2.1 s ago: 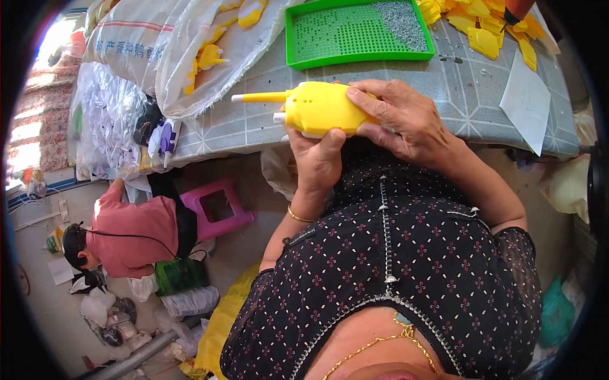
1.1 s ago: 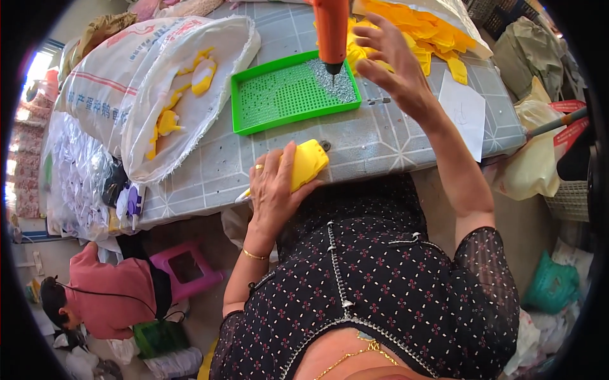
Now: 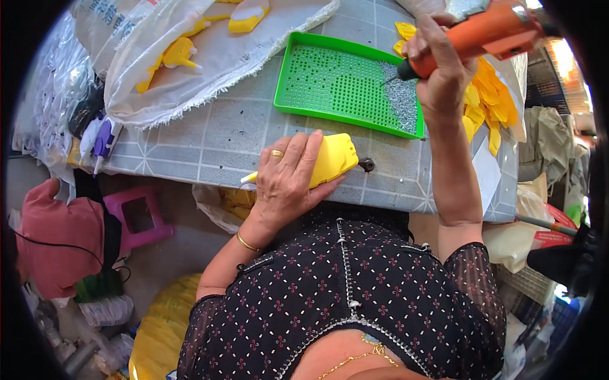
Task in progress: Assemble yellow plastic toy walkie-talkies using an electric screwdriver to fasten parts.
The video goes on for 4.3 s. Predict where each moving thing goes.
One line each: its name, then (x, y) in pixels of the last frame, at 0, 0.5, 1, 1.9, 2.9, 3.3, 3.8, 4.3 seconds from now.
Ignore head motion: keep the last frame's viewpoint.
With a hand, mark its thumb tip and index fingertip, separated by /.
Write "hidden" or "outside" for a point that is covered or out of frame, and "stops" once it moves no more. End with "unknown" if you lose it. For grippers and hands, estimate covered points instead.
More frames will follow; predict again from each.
orange electric screwdriver: (481, 38) (441, 28) (438, 30) (483, 62) (465, 110) (458, 111) (523, 109) (535, 90)
yellow toy walkie-talkie: (322, 160) (325, 162) (325, 161) (326, 159) (327, 157) (327, 156) (215, 229) hidden
left hand: (334, 176)/(317, 134) (335, 179)/(318, 133) (336, 179)/(318, 132) (335, 179)/(322, 133) (336, 176)/(322, 134) (337, 176)/(329, 130) (230, 244)/(214, 213) (245, 202)/(231, 182)
right hand: (426, 23)/(431, 20) (385, 26)/(395, 20) (381, 30)/(390, 27) (463, 56)/(451, 38) (395, 112)/(406, 115) (356, 130)/(380, 121) (508, 114)/(535, 119) (236, 29)/outside

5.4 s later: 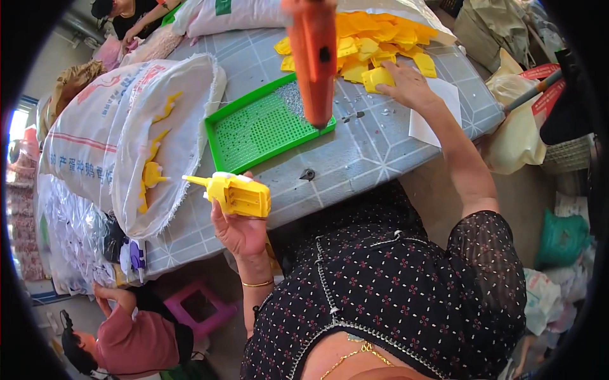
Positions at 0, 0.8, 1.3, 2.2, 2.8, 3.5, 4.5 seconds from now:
orange electric screwdriver: (313, 57) (313, 57) (313, 57) (313, 57) (313, 57) (314, 42) (282, 50)
yellow toy walkie-talkie: (238, 195) (274, 198) (261, 207) (246, 202) (272, 190) (272, 190) (268, 192)
yellow plastic battery cover: (377, 79) (296, 186) (291, 202) (271, 188) (289, 176) (289, 176) (299, 178)
left hand: (212, 205)/(223, 176) (261, 197)/(266, 169) (251, 210)/(249, 176) (246, 205)/(231, 183) (295, 199)/(266, 171) (292, 196)/(263, 172) (295, 202)/(265, 174)
right hand: (385, 84)/(388, 65) (294, 191)/(275, 170) (309, 223)/(269, 196) (294, 214)/(265, 187) (301, 188)/(281, 164) (258, 83)/(261, 47) (201, 114)/(213, 90)

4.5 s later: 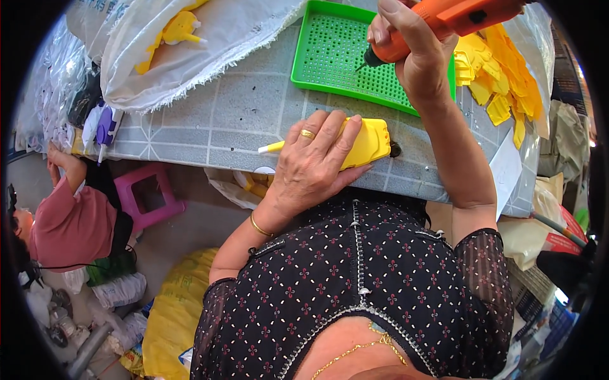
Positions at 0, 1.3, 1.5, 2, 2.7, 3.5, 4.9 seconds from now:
orange electric screwdriver: (452, 17) (515, 117) (517, 114) (515, 127) (569, 142) (559, 126) (559, 126)
yellow toy walkie-talkie: (352, 142) (352, 140) (354, 140) (354, 141) (315, 141) hidden hidden
yellow toy walkie-talkie: (180, 28) (180, 28) (180, 28) (180, 28) (180, 28) (182, 24) (375, 184)
yellow plastic battery cover: (371, 139) (368, 135) (371, 136) (369, 137) (335, 134) hidden hidden
left hand: (359, 166)/(358, 118) (360, 160)/(355, 116) (361, 160)/(356, 116) (360, 160)/(355, 117) (325, 165)/(318, 123) (245, 197)/(233, 177) (331, 132)/(380, 133)
right hand: outside (514, 142)/(512, 95) (506, 139)/(506, 94) (452, 101)/(462, 93) (538, 111)/(542, 80) (203, 27)/(216, 23) (517, 162)/(518, 148)

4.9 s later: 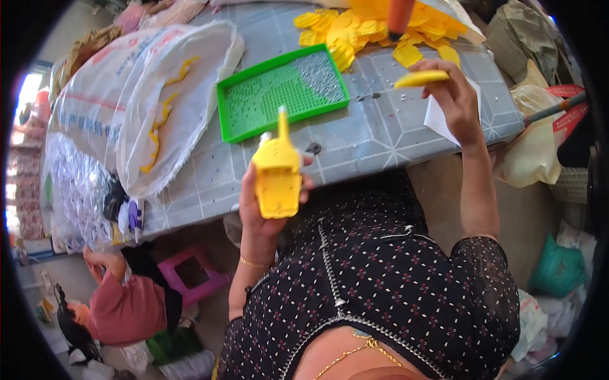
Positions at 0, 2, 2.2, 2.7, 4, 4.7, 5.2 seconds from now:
orange electric screwdriver: (400, 15) (400, 15) (400, 15) (400, 15) outside (245, 33) (247, 38)
yellow toy walkie-talkie: (278, 177) (250, 180) (264, 165) (278, 165) (270, 167) (265, 166) (262, 164)
yellow plastic battery cover: (422, 79) (263, 179) (279, 158) (292, 156) stops
left hand: (247, 159)/(288, 143) (229, 179)/(242, 152) (259, 187)/(257, 177) (299, 177)/(273, 143) (300, 178)/(271, 148) stops
right hand: (427, 81)/(419, 69) (286, 203)/(261, 172) (297, 176)/(277, 150) (307, 164)/(289, 139) (293, 14)/outside (219, 62)/(228, 36) (224, 61)/(232, 37)

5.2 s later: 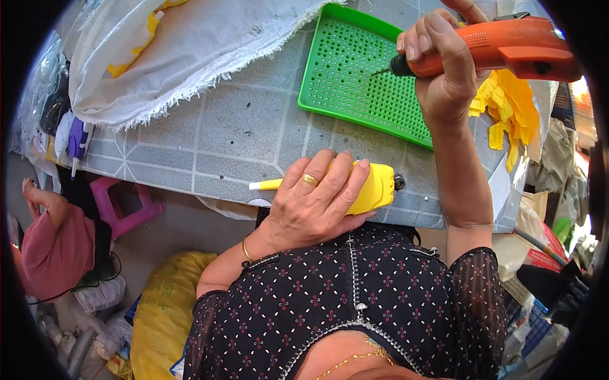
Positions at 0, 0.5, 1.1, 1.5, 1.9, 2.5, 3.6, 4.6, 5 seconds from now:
orange electric screwdriver: (495, 47) (544, 97) (538, 233) (531, 240) (530, 239) (527, 215) (561, 196) stops
yellow toy walkie-talkie: (356, 188) (358, 186) (357, 179) (357, 179) (358, 179) (358, 177) (212, 195) hidden hidden
yellow toy walkie-talkie: hidden hidden hidden hidden hidden hidden hidden (173, 66) (249, 181)
left hand: (365, 206)/(363, 162) (361, 205)/(362, 161) (360, 197)/(358, 151) (363, 197)/(357, 151) (362, 196)/(358, 152) (362, 195)/(362, 151) (239, 196)/(223, 177) (196, 223)/(136, 189) (269, 209)/(253, 135)
right hand: (433, 17)/outside (521, 74)/(501, 19) (508, 205)/(520, 127) (499, 210)/(510, 129) (492, 202)/(505, 129) (451, 192)/(477, 162) (419, 84)/(429, 54) (217, 36)/(219, 32) (395, 230)/(388, 222)

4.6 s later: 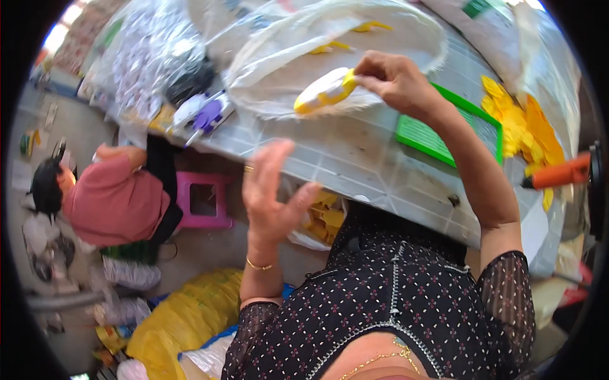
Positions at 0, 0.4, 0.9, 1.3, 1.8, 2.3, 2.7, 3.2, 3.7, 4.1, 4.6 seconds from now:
orange electric screwdriver: (561, 174) (561, 174) (561, 174) (561, 174) (561, 174) (561, 174) (561, 174) (561, 174) (561, 174) (561, 174) (547, 157)
yellow toy walkie-talkie: (325, 91) (365, 167) (425, 183) (435, 192) (416, 192) (425, 192) stops
yellow plastic battery cover: hidden hidden (548, 194) (461, 188) (434, 197) (437, 199) (437, 196) (434, 196) (436, 191) (434, 192) (438, 189)
left hand: (322, 186)/(294, 146) (376, 184)/(369, 144) (400, 148)/(444, 161) (423, 179)/(439, 160) (388, 179)/(413, 160) (406, 188)/(424, 159) (418, 198)/(420, 156) (412, 197)/(412, 155) (417, 206)/(411, 166) (423, 210)/(429, 173) (429, 206)/(432, 170)
right hand: (355, 82)/(356, 81) (451, 214)/(446, 200) (535, 175)/(537, 169) (484, 195)/(483, 172) (439, 219)/(449, 190) (438, 227)/(454, 200) (440, 224)/(451, 198) (435, 224)/(447, 195) (443, 208)/(449, 180) (532, 189)/(555, 178) (529, 128)/(531, 117)

